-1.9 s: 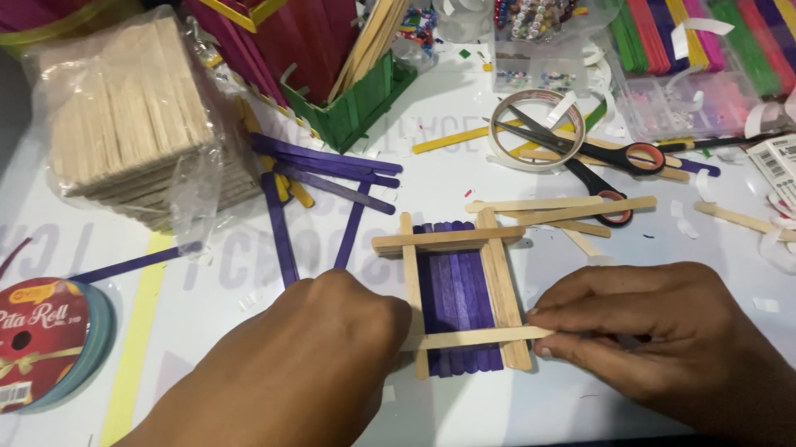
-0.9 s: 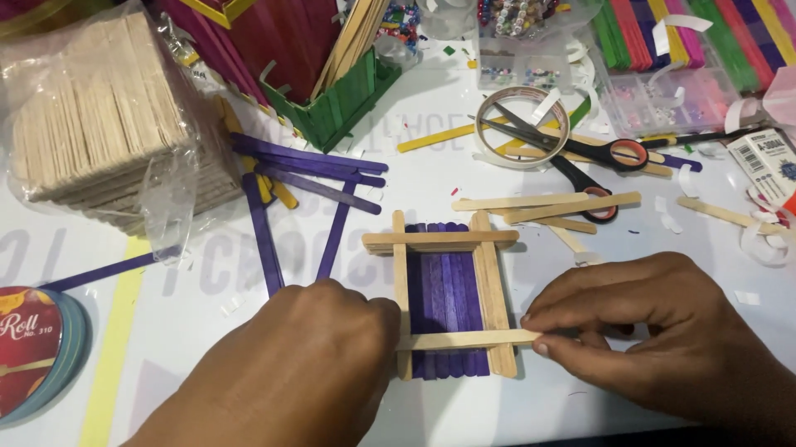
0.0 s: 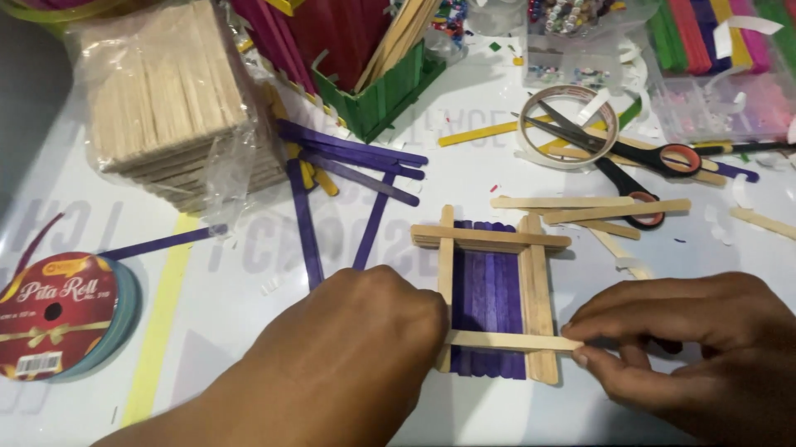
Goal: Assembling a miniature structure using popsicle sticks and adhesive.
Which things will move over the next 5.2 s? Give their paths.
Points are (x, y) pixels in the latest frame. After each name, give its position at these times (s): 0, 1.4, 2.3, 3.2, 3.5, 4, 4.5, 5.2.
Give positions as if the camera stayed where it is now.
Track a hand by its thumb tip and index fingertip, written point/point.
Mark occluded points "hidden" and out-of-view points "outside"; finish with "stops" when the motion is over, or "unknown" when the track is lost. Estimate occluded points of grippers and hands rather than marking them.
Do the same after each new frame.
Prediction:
popsicle stick box with purple base: (491, 297) (497, 293) (491, 288) (489, 291) (507, 220) (547, 129) (538, 194) (523, 212)
left hand: (370, 343)/(389, 367) (373, 346)/(390, 358) (365, 345)/(389, 368) (382, 338)/(390, 358) (397, 282)/(402, 285) (400, 189)/(426, 154) (505, 241)/(500, 227) (524, 257)/(529, 215)
right hand: (575, 346)/(574, 343) (563, 360)/(560, 339) (582, 357)/(562, 318) (543, 311)/(543, 303) (629, 206)/(615, 200) (577, 192)/(605, 187) (582, 242)/(576, 208) (585, 221)/(574, 179)

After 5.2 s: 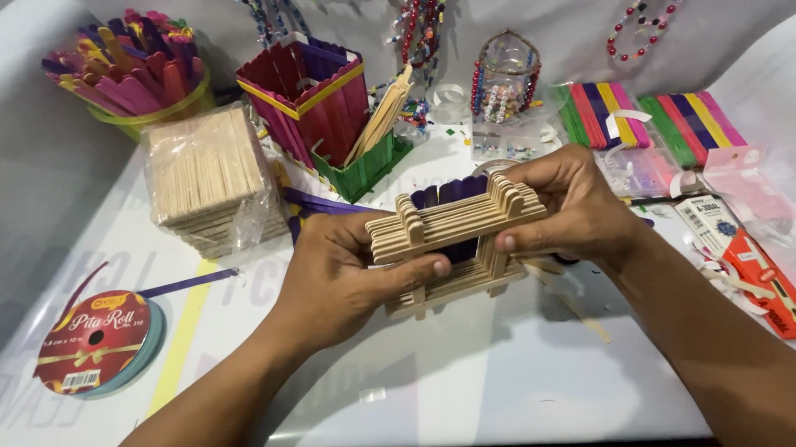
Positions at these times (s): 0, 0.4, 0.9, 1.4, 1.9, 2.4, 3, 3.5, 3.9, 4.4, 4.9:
popsicle stick box with purple base: (453, 242) (485, 309) (444, 199) (447, 208) (437, 196) (398, 145) (476, 225) (446, 208) (452, 218) (461, 233) (459, 209)
left hand: (446, 266)/(451, 241) (463, 323)/(479, 275) (404, 212)/(392, 217) (414, 226)/(414, 198) (387, 193)/(391, 176) (349, 168)/(342, 150) (408, 258)/(423, 210) (408, 224)/(403, 154) (427, 252)/(419, 197) (439, 264)/(423, 216) (426, 256)/(407, 197)
right hand: (499, 249)/(491, 221) (499, 304)/(477, 276) (525, 175)/(482, 180) (491, 215)/(471, 179) (487, 220)/(467, 177) (505, 181)/(472, 166) (515, 191)/(502, 158) (495, 214)/(475, 170) (493, 237)/(476, 174) (489, 257)/(481, 194) (495, 248)/(477, 190)

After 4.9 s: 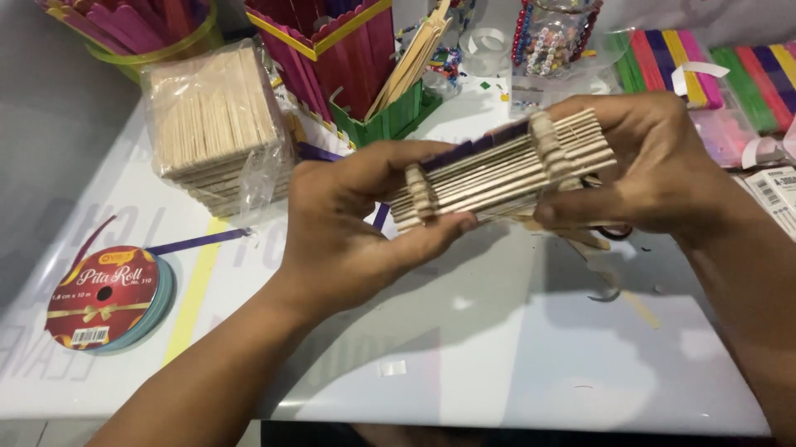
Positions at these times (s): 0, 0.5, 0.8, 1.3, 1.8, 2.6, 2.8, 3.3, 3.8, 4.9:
popsicle stick box with purple base: (498, 171) (502, 245) (480, 192) (477, 203) (469, 278) (450, 266) (451, 265) (451, 265) (468, 210) (463, 213)
left hand: (467, 223)/(448, 151) (461, 212)/(470, 184) (421, 151)/(424, 135) (428, 169)/(423, 145) (366, 121)/(385, 114) (381, 250)/(368, 250) (349, 235)/(349, 247) (353, 257)/(365, 228) (395, 199)/(398, 184) (383, 188)/(390, 179)
right hand: (542, 218)/(524, 148) (531, 243)/(507, 189) (582, 149)/(535, 101) (537, 191)/(507, 151) (540, 216)/(523, 190) (504, 242)/(492, 221) (529, 223)/(509, 206) (531, 238)/(510, 201) (547, 166)/(530, 146) (544, 169)/(527, 154)

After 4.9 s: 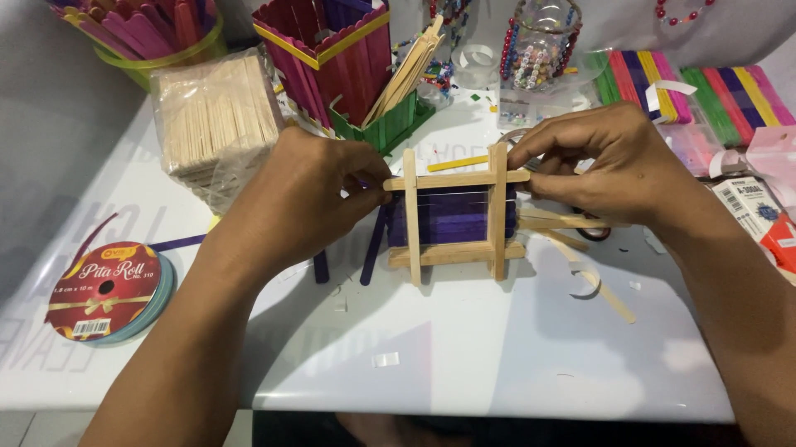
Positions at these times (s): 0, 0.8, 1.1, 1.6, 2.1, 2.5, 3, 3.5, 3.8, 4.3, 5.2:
popsicle stick box with purple base: (454, 216) (456, 217) (458, 211) (461, 219) (464, 205) (462, 210) (466, 205) (452, 202) (464, 152) (467, 174) (470, 178)
left hand: (380, 191)/(386, 183) (381, 193)/(385, 187) (384, 196)/(388, 186) (409, 208)/(412, 204) (416, 225)/(411, 160) (435, 209)/(425, 190) (433, 203)/(420, 180) (435, 204)/(417, 134) (425, 195)/(401, 94) (435, 194)/(438, 154) (442, 202)/(435, 153)
right hand: (528, 176)/(513, 162) (531, 174)/(515, 162) (534, 176)/(528, 159) (538, 180)/(525, 157) (527, 195)/(513, 168) (509, 206)/(494, 174) (517, 193)/(514, 175) (526, 205)/(498, 182) (498, 182)/(499, 169) (509, 197)/(508, 181) (503, 210)/(500, 154)

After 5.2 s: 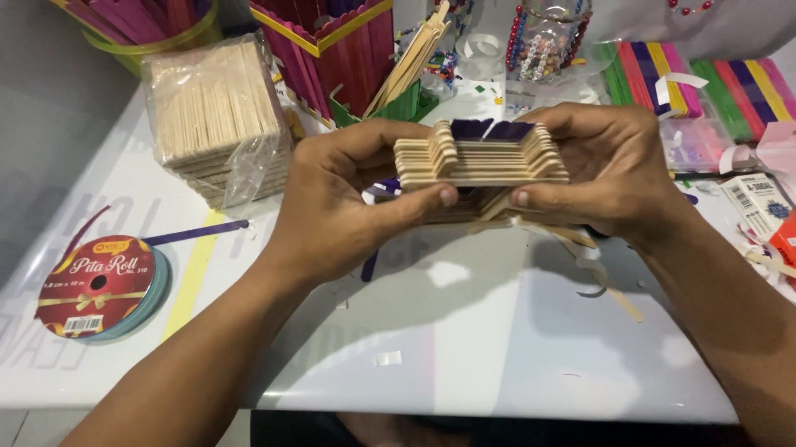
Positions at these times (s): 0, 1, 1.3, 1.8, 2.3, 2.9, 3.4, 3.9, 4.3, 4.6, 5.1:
popsicle stick box with purple base: (479, 171) (501, 270) (497, 270) (481, 188) (469, 175) (472, 142) (446, 275) (454, 269) stops
left hand: (452, 196)/(445, 144) (446, 273)/(471, 259) (442, 274)/(465, 263) (459, 218)/(464, 188) (449, 204)/(455, 168) (461, 227)/(451, 203) (422, 200)/(420, 220) (393, 256)/(420, 172) (395, 245)/(427, 138) (389, 245)/(426, 133) (381, 252)/(363, 250)
right hand: (512, 205)/(510, 146) (548, 260)/(508, 213) (544, 267)/(505, 216) (529, 180)/(512, 142) (524, 216)/(496, 173) (507, 230)/(489, 192) (509, 264)/(465, 218) (513, 227)/(482, 200) (507, 244)/(469, 187) (505, 243)/(468, 179) (513, 246)/(512, 243)

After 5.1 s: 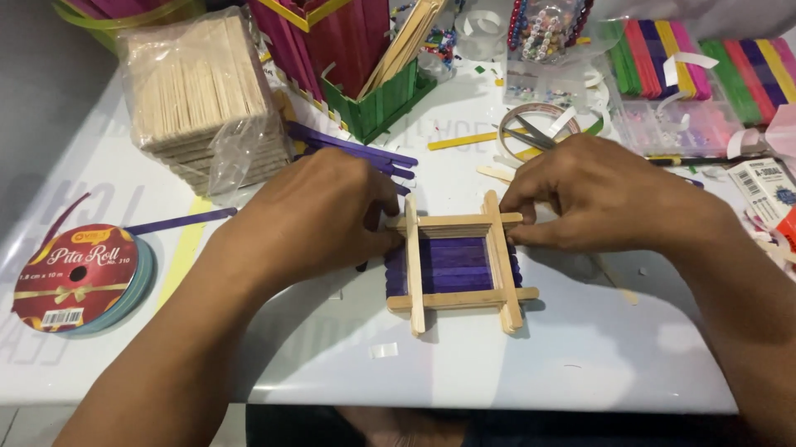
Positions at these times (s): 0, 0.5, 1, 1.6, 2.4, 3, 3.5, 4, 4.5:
popsicle stick box with purple base: (456, 263) (457, 263) (459, 263) (460, 233) (453, 225) stops
left hand: (379, 241)/(360, 238) (387, 239)/(361, 246) (379, 241)/(358, 245) (386, 218)/(358, 230) (378, 209)/(386, 203) (358, 203)/(370, 205) (327, 200)/(341, 208) (333, 184)/(337, 194) (350, 145)/(362, 147)
right hand: (516, 234)/(514, 231) (509, 230)/(508, 237) (511, 234)/(495, 225) (515, 235)/(481, 217) (503, 232)/(485, 213) (530, 124)/(532, 104) outside outside outside

